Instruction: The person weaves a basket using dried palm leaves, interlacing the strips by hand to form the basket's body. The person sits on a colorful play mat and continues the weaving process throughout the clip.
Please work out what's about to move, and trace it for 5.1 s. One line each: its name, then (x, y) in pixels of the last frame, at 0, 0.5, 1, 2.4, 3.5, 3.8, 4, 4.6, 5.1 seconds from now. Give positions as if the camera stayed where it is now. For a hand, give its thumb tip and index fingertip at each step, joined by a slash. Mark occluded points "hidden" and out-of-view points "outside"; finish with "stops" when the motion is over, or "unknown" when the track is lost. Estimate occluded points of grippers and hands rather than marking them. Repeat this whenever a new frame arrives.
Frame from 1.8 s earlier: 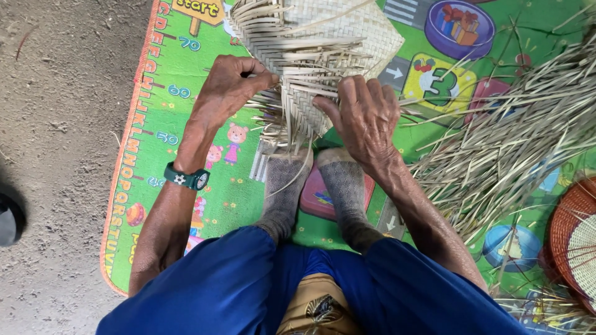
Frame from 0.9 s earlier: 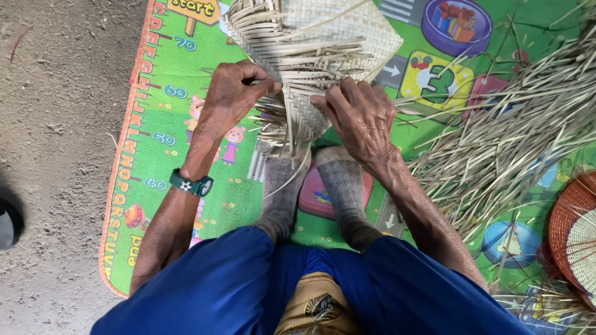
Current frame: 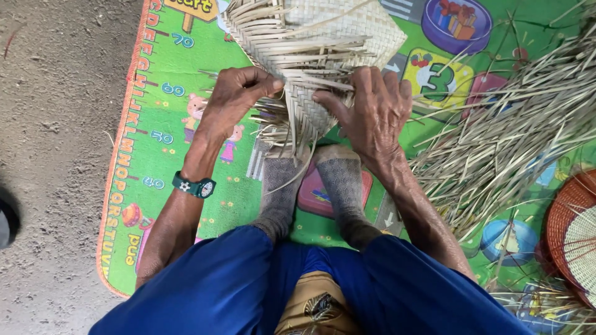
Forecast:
woven palm-leaf basket: (311, 54) (310, 50) (314, 51) (308, 43) (306, 32) (306, 35) (287, 37) (283, 25) (295, 59)
long thin palm-leaf strip: (382, 96) (372, 108) (349, 110) (384, 94) hidden hidden hidden hidden (389, 113)
left hand: (283, 82)/(278, 87) (290, 78)/(281, 80) (304, 95)/(304, 89) (292, 68)/(290, 81) (310, 59)/(296, 73) (291, 71)/(292, 80) (285, 80)/(279, 86) (285, 77)/(284, 76) (288, 108)/(282, 113)
right hand: (314, 95)/(356, 88) (332, 95)/(338, 94) (326, 103)/(322, 95) (368, 99)/(380, 93) (397, 74)/(366, 24) (331, 104)/(312, 84) (319, 100)/(298, 94) (329, 98)/(321, 96) (347, 118)/(326, 111)

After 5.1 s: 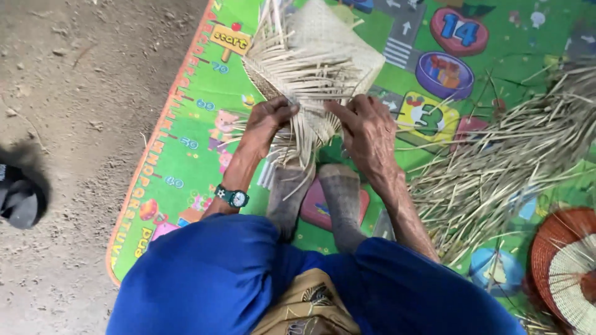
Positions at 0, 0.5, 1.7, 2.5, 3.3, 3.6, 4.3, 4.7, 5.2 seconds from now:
long thin palm-leaf strip: (377, 114) (367, 114) (364, 119) (362, 114) (361, 117) (359, 109) stops
left hand: (301, 108)/(295, 112) (295, 114)/(295, 105) (297, 111)/(295, 115) (286, 107)/(283, 94) (276, 98)/(276, 98) (286, 101)/(287, 107) (297, 118)/(297, 121) (302, 120)/(300, 121) (302, 116)/(302, 115)
right hand: (346, 116)/(330, 109) (345, 112)/(328, 103) (342, 118)/(325, 114) (332, 110)/(322, 100) (334, 118)/(316, 103) (322, 100)/(324, 97) (297, 120)/(299, 116) (301, 116)/(304, 116) (308, 113)/(309, 117)

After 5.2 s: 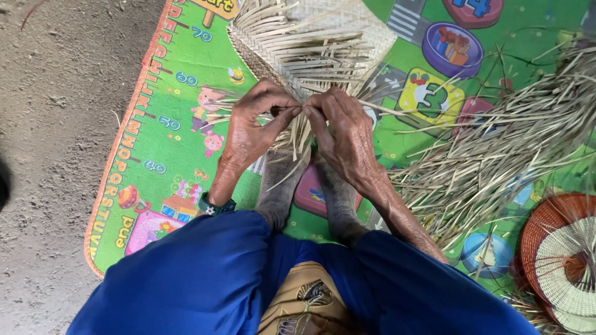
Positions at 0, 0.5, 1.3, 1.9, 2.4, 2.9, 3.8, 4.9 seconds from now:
woven palm-leaf basket: (310, 52) (309, 53) (300, 58) (302, 63) (304, 65) (307, 66) (310, 65) (315, 56)
long thin palm-leaf strip: (368, 104) (368, 104) (353, 103) (355, 103) (359, 103) (364, 99) (380, 100) (368, 114)
left hand: (300, 108)/(300, 107) (293, 115)/(296, 114) (273, 92)/(273, 93) (276, 94)/(270, 100) (278, 98)/(272, 105) (283, 96)/(277, 103) (284, 86)/(284, 92) (312, 94)/(305, 98)
right hand: (308, 105)/(308, 110) (306, 118)/(301, 122) (321, 99)/(326, 103) (300, 100)/(331, 98) (300, 102)/(340, 96) (302, 103)/(344, 91) (321, 100)/(356, 90) (326, 106)/(328, 98)

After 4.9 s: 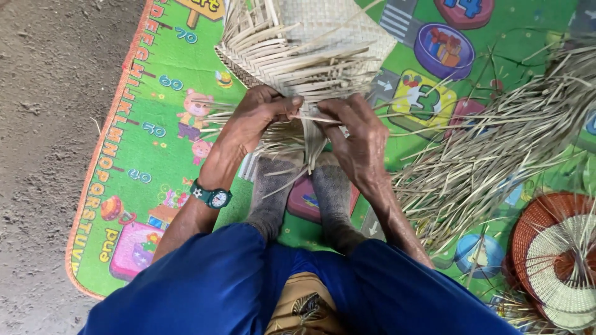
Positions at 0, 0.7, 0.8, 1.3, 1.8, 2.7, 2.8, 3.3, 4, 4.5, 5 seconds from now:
woven palm-leaf basket: (305, 61) (308, 59) (306, 59) (304, 60) (294, 52) (291, 51) stops
long thin palm-leaf strip: (363, 126) (358, 123) (377, 118) (385, 114) (383, 105) (377, 107) (377, 107) (377, 109) (379, 111) (377, 110) (366, 102)
left hand: (304, 101)/(296, 104) (305, 93)/(304, 108) (300, 89)/(298, 104) (296, 92)/(299, 109) (275, 76)/(282, 99) (282, 85)/(282, 97) (288, 96)/(284, 101) (290, 103)/(286, 107) (290, 101)/(291, 96) (292, 103)/(293, 100) (285, 101)/(290, 103)
right hand: (318, 114)/(320, 105) (334, 108)/(333, 110) (352, 106)/(354, 103) (366, 108)/(372, 105) (357, 108)/(323, 96) (359, 111)/(324, 100) (361, 111)/(326, 99) (353, 113)/(325, 105) (356, 114)/(327, 107) (354, 114)/(326, 107) (339, 106)/(310, 107)

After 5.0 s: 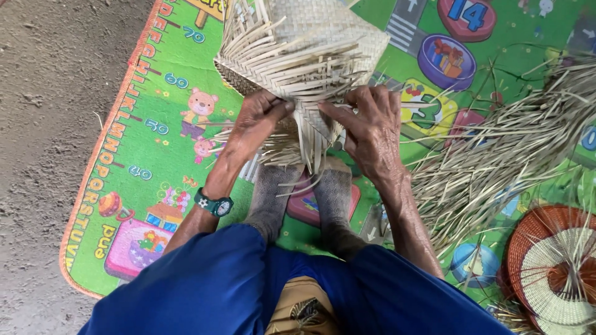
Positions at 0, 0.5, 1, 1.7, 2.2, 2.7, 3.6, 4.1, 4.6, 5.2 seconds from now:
woven palm-leaf basket: (302, 58) (302, 57) (318, 48) (294, 58) (287, 70) (278, 76) (282, 79) stops
long thin palm-leaf strip: (374, 106) (369, 106) (372, 96) (345, 105) (339, 117) (331, 122) (336, 124) (337, 121) (338, 120) (346, 121)
left hand: (293, 102)/(297, 105) (291, 82)/(282, 99) (284, 61)/(286, 33) (271, 78)/(270, 70) (260, 103)/(261, 103) (245, 113)/(248, 112) (253, 111)/(249, 113) (254, 114)/(251, 115) (260, 112)/(252, 114) (261, 110)/(255, 109)
right hand: (347, 109)/(319, 109) (340, 106)/(315, 96) (345, 81)/(335, 59) (325, 105)/(302, 77) (299, 107)/(296, 102) (282, 115)/(298, 120) (275, 118)/(305, 113) (274, 118)/(311, 116) (277, 117)/(313, 114) (283, 125)/(328, 124)

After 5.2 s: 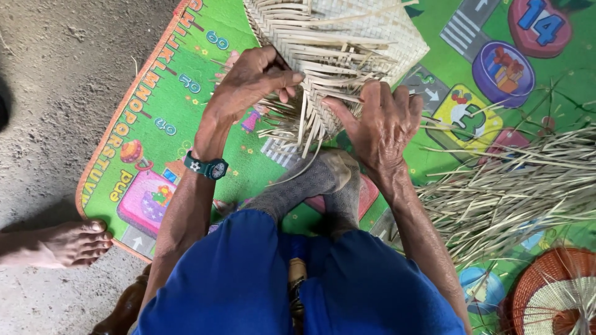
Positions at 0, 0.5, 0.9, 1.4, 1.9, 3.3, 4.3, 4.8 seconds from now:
woven palm-leaf basket: (333, 50) (334, 49) (339, 49) (345, 50) (349, 45) (338, 52) stops
long thin palm-leaf strip: (389, 108) (392, 107) (400, 136) (382, 120) (390, 106) (425, 126) (410, 111) (403, 103)
left hand: (303, 79)/(296, 77) (308, 83)/(299, 73) (322, 86)/(282, 88) (340, 83)/(327, 100) (348, 80)/(345, 92) (327, 73)/(322, 95) (331, 81)/(306, 102) (328, 87)/(306, 99)
right hand: (321, 100)/(369, 107) (324, 98)/(362, 101) (349, 108)/(355, 112) (342, 97)/(359, 95) (366, 89)/(371, 92) (403, 117)/(371, 99) (387, 102)/(358, 86) (393, 109)/(351, 85)

